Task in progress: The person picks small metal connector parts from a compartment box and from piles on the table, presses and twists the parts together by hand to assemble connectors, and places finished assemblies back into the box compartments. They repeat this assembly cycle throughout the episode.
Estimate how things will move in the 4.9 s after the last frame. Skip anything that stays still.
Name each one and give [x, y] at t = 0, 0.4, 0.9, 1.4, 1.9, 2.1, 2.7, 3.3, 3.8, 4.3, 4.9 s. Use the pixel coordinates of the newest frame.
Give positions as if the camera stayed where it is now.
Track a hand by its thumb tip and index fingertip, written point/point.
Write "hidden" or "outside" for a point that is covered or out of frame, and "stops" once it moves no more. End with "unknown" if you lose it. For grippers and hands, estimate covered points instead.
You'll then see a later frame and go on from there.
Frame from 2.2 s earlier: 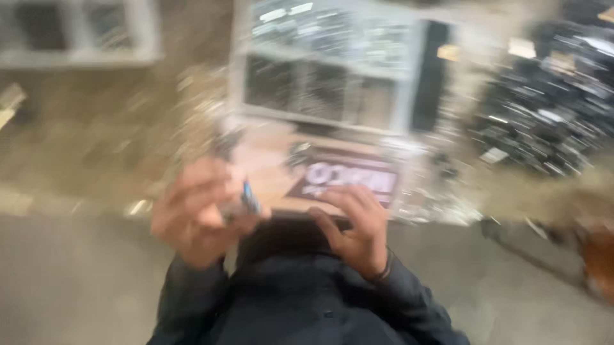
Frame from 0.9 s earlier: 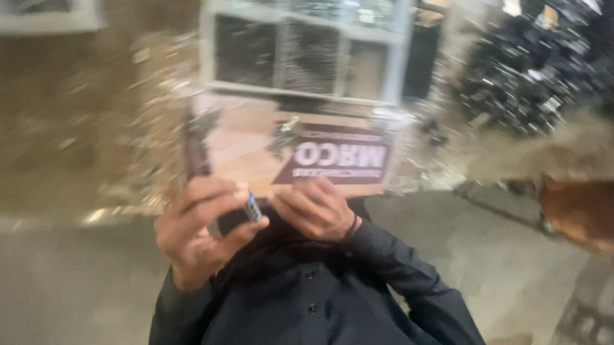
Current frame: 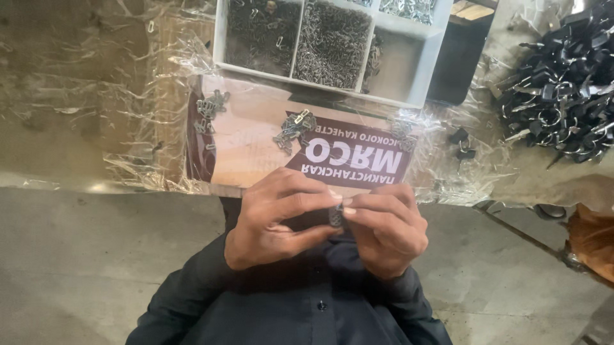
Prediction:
metal lock cylinder with blue tip: [336, 215] [322, 211] [312, 208] [342, 218] [344, 218] [344, 219] [343, 211] [349, 219] [347, 219] [242, 207] [281, 213]
left hand: [334, 228]/[334, 197] [321, 224]/[319, 195] [316, 222]/[311, 192] [336, 230]/[342, 201] [340, 229]/[347, 202] [339, 234]/[348, 206] [343, 226]/[346, 195] [345, 239]/[348, 200] [343, 230]/[345, 206] [253, 224]/[226, 194] [288, 231]/[273, 191]
right hand: [345, 209]/[348, 207] [327, 191]/[331, 171] [344, 217]/[334, 204] [364, 215]/[369, 208] [351, 221]/[355, 212] [353, 221]/[356, 205] [356, 205]/[370, 182] [365, 215]/[373, 204] [352, 219]/[360, 218] [275, 195]/[260, 171] [315, 223]/[315, 213]

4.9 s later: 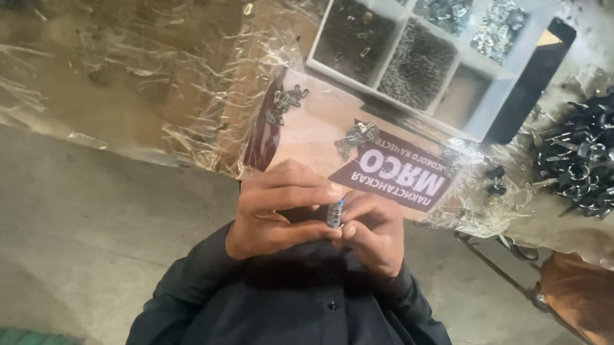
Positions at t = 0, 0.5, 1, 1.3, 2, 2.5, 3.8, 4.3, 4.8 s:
metal lock cylinder with blue tip: [335, 214] [340, 213] [343, 216] [256, 187] [321, 204] [334, 213] [289, 186] [304, 192] [331, 211]
left hand: [334, 231]/[334, 192] [339, 228]/[340, 196] [338, 234]/[342, 206] [272, 206]/[250, 172] [322, 222]/[318, 184] [333, 221]/[331, 194] [299, 203]/[281, 169] [309, 210]/[297, 176] [331, 231]/[329, 201]
right hand: [347, 226]/[349, 216] [368, 216]/[378, 213] [347, 221]/[355, 200] [277, 171]/[293, 131] [341, 212]/[348, 204] [339, 210]/[350, 210] [290, 161]/[312, 100] [315, 202]/[321, 174] [369, 208]/[372, 203]

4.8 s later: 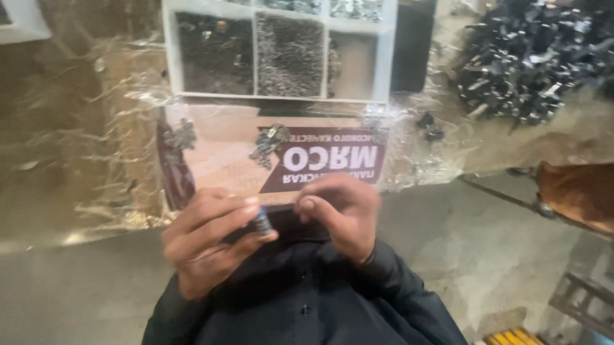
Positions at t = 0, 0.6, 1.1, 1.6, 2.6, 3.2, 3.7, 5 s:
metal lock cylinder with blue tip: [262, 220] [287, 216] [311, 212] [327, 187] [295, 188] hidden hidden hidden
black-headed keys on a ring: [429, 127] [429, 127] [429, 127] [432, 149] [332, 176] hidden hidden hidden
black-headed keys on a ring: hidden hidden hidden hidden hidden hidden [560, 36] [429, 115]
left hand: [273, 237]/[253, 212] [289, 230]/[278, 201] [309, 221]/[308, 198] [315, 195]/[321, 179] [280, 195]/[275, 182] [262, 177]/[248, 159] [292, 173]/[283, 158] outside
right hand: [307, 200]/[308, 194] [298, 211]/[312, 202] [315, 215]/[320, 197] [416, 131]/[426, 125] [335, 165]/[335, 159] [498, 20]/outside [536, 31]/[553, 15] [420, 96]/[428, 90]

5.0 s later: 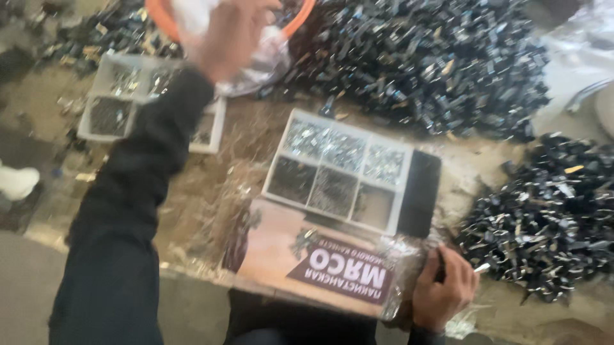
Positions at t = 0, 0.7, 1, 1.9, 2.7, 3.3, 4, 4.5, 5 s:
black-headed keys on a ring: [441, 268] [434, 252] [435, 250] [437, 256] stops
handful of blue-tipped lock cylinders: hidden hidden [281, 19] outside [296, 178] [294, 173] stops
metal lock cylinder with blue tip: hidden hidden hidden hidden hidden hidden [337, 253] [325, 196] [327, 199]
left hand: [275, 17]/[280, 1] [282, 40]/[298, 22] [277, 34]/[295, 12] outside [293, 196]/[304, 180] [292, 181]/[296, 166] [331, 268]/[347, 239] [322, 208]/[324, 182] [327, 209]/[323, 185]
right hand: [434, 251]/[441, 248] [427, 231]/[439, 230] [425, 230]/[440, 230] [426, 241]/[437, 238] [422, 248]/[435, 238] [394, 261]/[405, 252] [344, 259]/[344, 242] [335, 191]/[337, 186] [338, 199]/[337, 201]

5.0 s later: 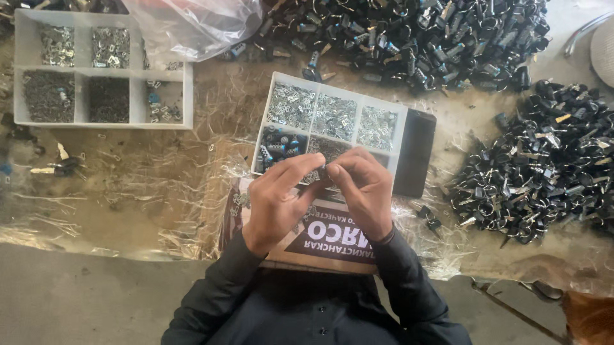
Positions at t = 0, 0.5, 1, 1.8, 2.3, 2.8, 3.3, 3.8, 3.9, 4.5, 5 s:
right hand: [332, 168]/[331, 170] [334, 171]/[339, 162] [326, 163]/[328, 154] [329, 166]/[330, 164] [327, 168]/[328, 164] [334, 151]/[337, 147] [329, 168]/[327, 163] [329, 167]/[330, 167] [330, 168]/[330, 169] [331, 171]/[330, 169] [336, 170]/[335, 160]

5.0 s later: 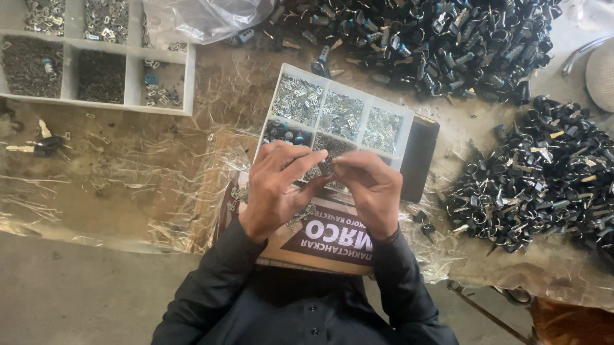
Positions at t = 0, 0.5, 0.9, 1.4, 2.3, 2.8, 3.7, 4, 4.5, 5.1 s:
metal lock cylinder with blue tip: [325, 166] [323, 168] [327, 164] [322, 164] [326, 169] [319, 173] [209, 204] [180, 248] [280, 274] [326, 288]
left hand: [326, 179]/[322, 153] [324, 179]/[322, 154] [322, 175]/[323, 147] [322, 175]/[319, 149] [324, 180]/[322, 154] [315, 181]/[317, 156] [233, 221]/[195, 191] [202, 259]/[166, 231] [285, 290]/[278, 260] [322, 301]/[323, 272]
right hand: [338, 170]/[339, 160] [335, 172]/[339, 162] [332, 160]/[332, 150] [334, 165]/[337, 161] [340, 164]/[337, 165] [323, 171]/[328, 166] [280, 269]/[281, 250] [232, 248]/[249, 204] [305, 273]/[306, 269] [336, 284]/[342, 285]

